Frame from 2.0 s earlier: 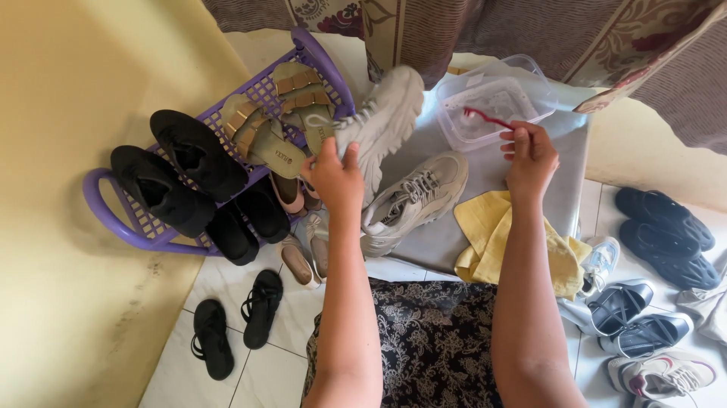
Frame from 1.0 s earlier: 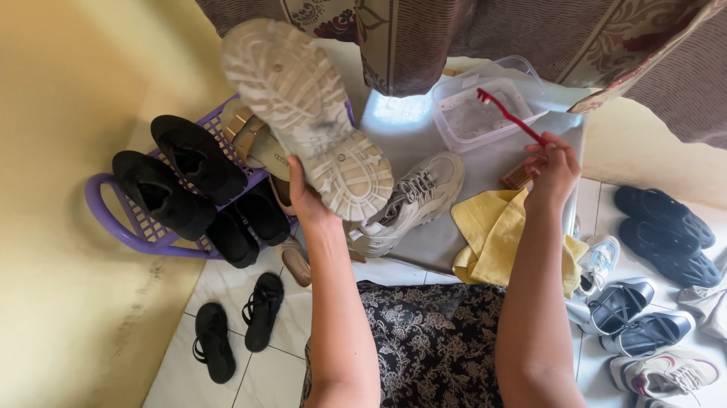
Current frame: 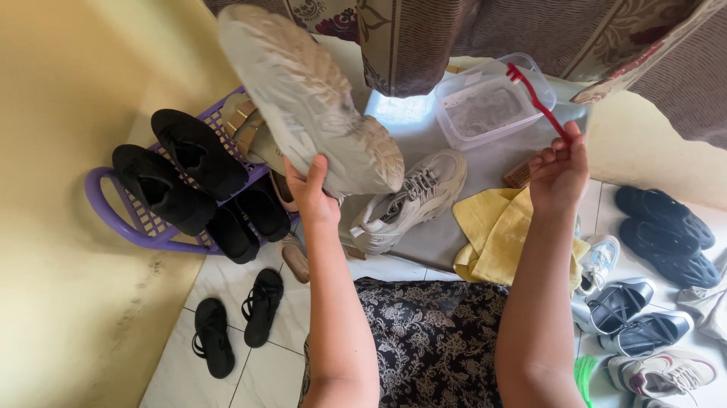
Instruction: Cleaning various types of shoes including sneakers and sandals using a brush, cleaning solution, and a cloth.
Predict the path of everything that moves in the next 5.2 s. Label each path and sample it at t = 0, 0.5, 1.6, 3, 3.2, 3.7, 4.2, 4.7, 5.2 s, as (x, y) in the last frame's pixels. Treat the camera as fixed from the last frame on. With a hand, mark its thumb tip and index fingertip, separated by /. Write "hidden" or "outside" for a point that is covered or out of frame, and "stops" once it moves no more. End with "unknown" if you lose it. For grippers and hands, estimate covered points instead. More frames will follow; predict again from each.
beige chunky sneaker: (309, 110) (374, 118) (379, 119) (395, 120) (403, 122) (421, 125) (421, 131) (423, 135) (402, 173)
red toothbrush: (541, 105) (533, 122) (525, 111) (552, 115) (526, 150) (503, 152) (515, 134) (517, 151) (506, 150)
left hand: (324, 158)/(299, 137) (377, 163)/(346, 138) (375, 161)/(342, 143) (383, 168)/(358, 138) (396, 168)/(373, 143) (412, 170)/(392, 153) (407, 169)/(389, 150) (395, 167)/(388, 145) (380, 160)/(379, 159)
right hand: (583, 136)/(570, 124) (578, 142)/(563, 133) (571, 136)/(553, 124) (612, 143)/(590, 129) (593, 148)/(570, 153) (577, 150)/(546, 146) (587, 152)/(553, 141) (591, 154)/(553, 149) (584, 151)/(543, 145)

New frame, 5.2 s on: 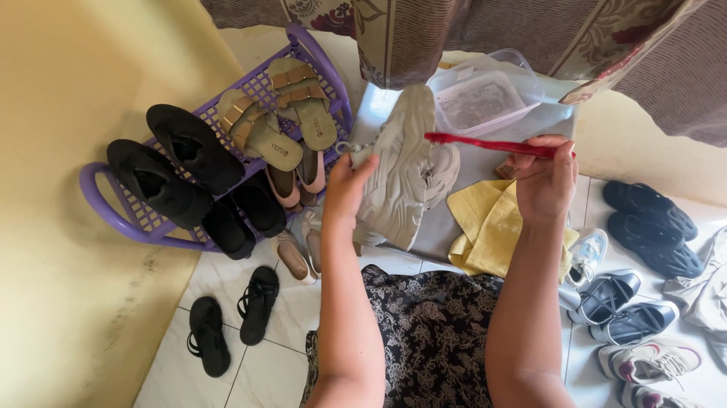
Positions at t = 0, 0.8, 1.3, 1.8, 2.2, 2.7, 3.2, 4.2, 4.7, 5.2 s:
beige chunky sneaker: (398, 168) (418, 181) (417, 181) (418, 180) (420, 175) (400, 126) (406, 126) (409, 126) stops
red toothbrush: (500, 145) (506, 156) (508, 148) (505, 159) (506, 152) (490, 150) (496, 140) (499, 139) (492, 151) (510, 137)
left hand: (376, 154)/(374, 153) (403, 168)/(393, 170) (398, 166)/(385, 170) (395, 167)/(380, 171) (393, 164)/(383, 167) (403, 156)/(379, 150) (407, 157)/(380, 153) (400, 156)/(379, 153) stops
right hand: (576, 146)/(536, 139) (573, 139)/(544, 146) (573, 140)/(540, 143) (565, 143)/(534, 151) (566, 143)/(538, 145) (551, 149)/(529, 147) (555, 149)/(534, 146) (565, 146)/(539, 143) (555, 148)/(533, 148) (575, 148)/(550, 143)

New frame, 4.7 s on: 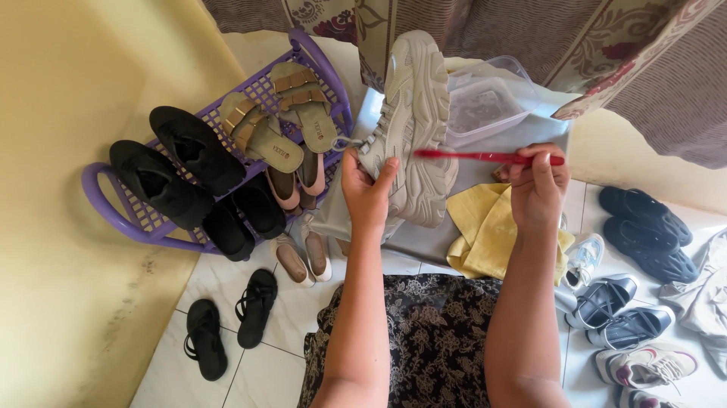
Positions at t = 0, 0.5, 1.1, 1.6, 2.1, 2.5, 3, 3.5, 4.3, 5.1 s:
red toothbrush: (490, 156) (508, 142) (508, 154) (494, 154) (490, 145) (487, 156) (490, 156) (492, 150) (479, 148) (479, 147)
left hand: (399, 162)/(379, 160) (397, 160)/(377, 160) (394, 159)/(376, 161) (399, 162)/(379, 163) (393, 161)/(374, 161) (392, 161)/(375, 160) (388, 159)/(371, 161) stops
right hand: (552, 154)/(530, 153) (571, 154)/(547, 149) (577, 155)/(548, 154) (561, 152)/(534, 151) (554, 153)/(529, 148) (555, 154)/(525, 154) (556, 155)/(529, 153) (559, 158)/(530, 153) (541, 157)/(517, 152) (543, 156)/(518, 152)

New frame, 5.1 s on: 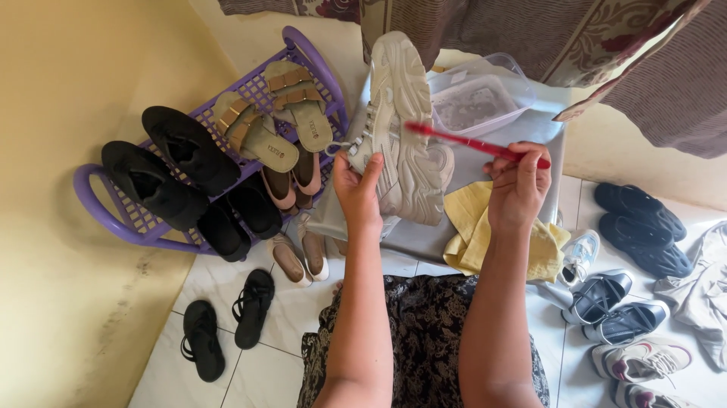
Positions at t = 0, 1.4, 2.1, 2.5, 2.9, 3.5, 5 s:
red toothbrush: (478, 144) (482, 147) (507, 135) (489, 141) (489, 153) (492, 162) (485, 156)
right hand: (543, 154)/(517, 150) (547, 154)/(523, 151) (570, 155)/(547, 146) (553, 152)/(530, 147) (557, 151)/(529, 152) (564, 151)/(533, 155) (550, 147)/(527, 148)

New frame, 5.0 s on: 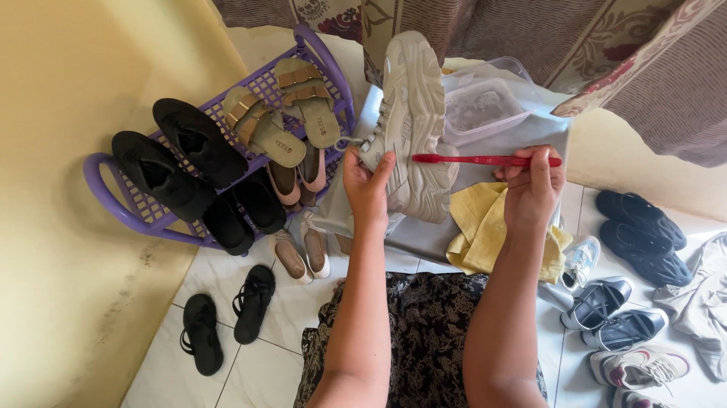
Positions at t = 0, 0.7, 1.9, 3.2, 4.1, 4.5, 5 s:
beige chunky sneaker: (409, 129) (405, 130) (353, 128) (351, 118) (388, 121) (431, 132) (431, 137)
red toothbrush: (487, 160) (469, 157) (515, 120) (465, 125) stops
yellow cloth: (495, 229) (495, 229) (495, 229) (495, 229) (507, 205) (498, 152) (447, 210)
left hand: (396, 153)/(378, 155) (389, 152)/(373, 157) (349, 152)/(319, 144) (347, 154)/(318, 140) (383, 160)/(359, 147) (418, 167)/(393, 166) (414, 166)/(391, 166)
right hand: (551, 152)/(528, 152) (541, 152)/(519, 151) (540, 144)/(530, 136) (540, 158)/(542, 156) (553, 170)/(542, 154) (486, 166)/(500, 155) (426, 190)/(425, 185)

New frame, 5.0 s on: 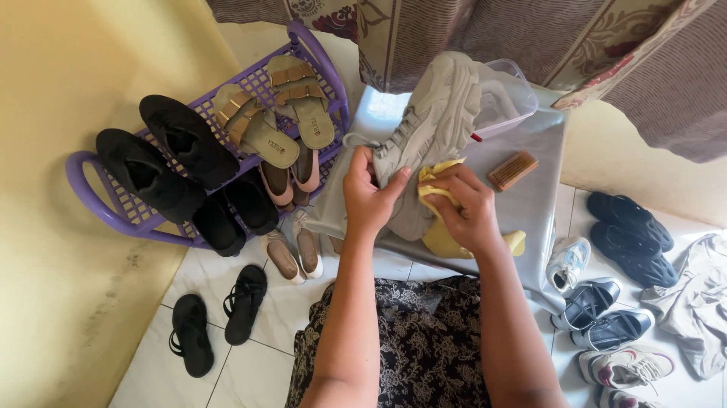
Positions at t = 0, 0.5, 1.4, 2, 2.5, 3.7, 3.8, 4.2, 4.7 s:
beige chunky sneaker: (431, 138) (430, 140) (440, 146) (448, 143) (447, 146) (437, 141) stops
yellow cloth: (449, 215) (456, 197) (465, 207) (477, 203) (472, 204) (459, 211) stops
left hand: (413, 168)/(389, 168) (413, 174)/(387, 172) (419, 178)/(393, 175) (425, 181)/(399, 176) (425, 180)/(401, 176) (419, 170)/(392, 169) (421, 171)/(394, 170) (420, 174)/(394, 174) (415, 167)/(389, 168)
right hand: (425, 192)/(424, 187) (453, 172)/(469, 145) (463, 167)/(479, 163) (475, 161)/(485, 164) (479, 161)/(479, 164) (458, 169)/(463, 168) (452, 168)/(457, 169) stops

